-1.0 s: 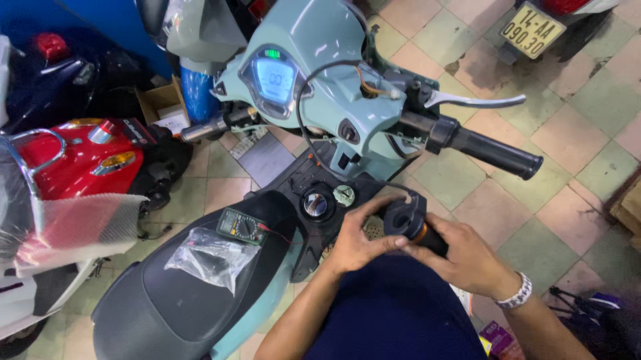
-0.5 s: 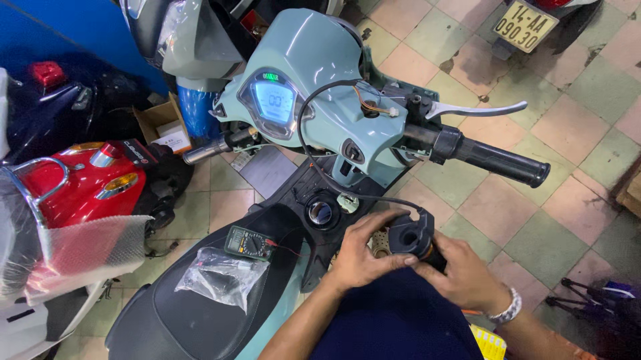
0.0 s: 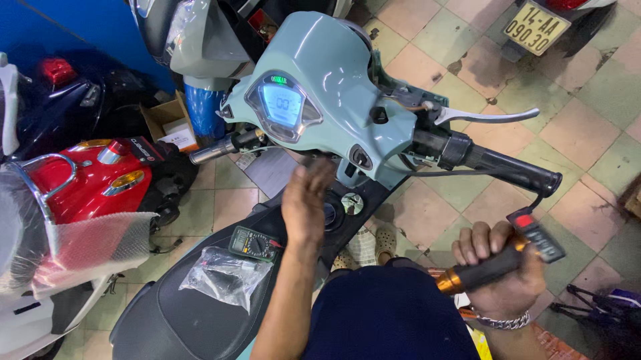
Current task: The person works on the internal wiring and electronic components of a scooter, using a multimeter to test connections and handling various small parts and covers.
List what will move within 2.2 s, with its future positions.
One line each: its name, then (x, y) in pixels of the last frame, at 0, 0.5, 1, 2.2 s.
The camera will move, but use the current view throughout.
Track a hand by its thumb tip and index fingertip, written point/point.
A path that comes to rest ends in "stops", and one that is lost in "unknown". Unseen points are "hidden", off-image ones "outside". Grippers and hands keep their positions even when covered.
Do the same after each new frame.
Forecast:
black throttle grip with switch housing and cable: (501, 263) (493, 254) (495, 246) (461, 243)
light blue handlebar cover with speedometer: (312, 95) (310, 99) (279, 123) (219, 177)
left hand: (304, 169)/(321, 160) (282, 147)/(296, 142) (257, 163)/(280, 142) (273, 190)/(281, 165)
right hand: (525, 247)/(492, 256) (517, 239)/(477, 240) (510, 235)/(478, 233) (452, 236)/(449, 224)

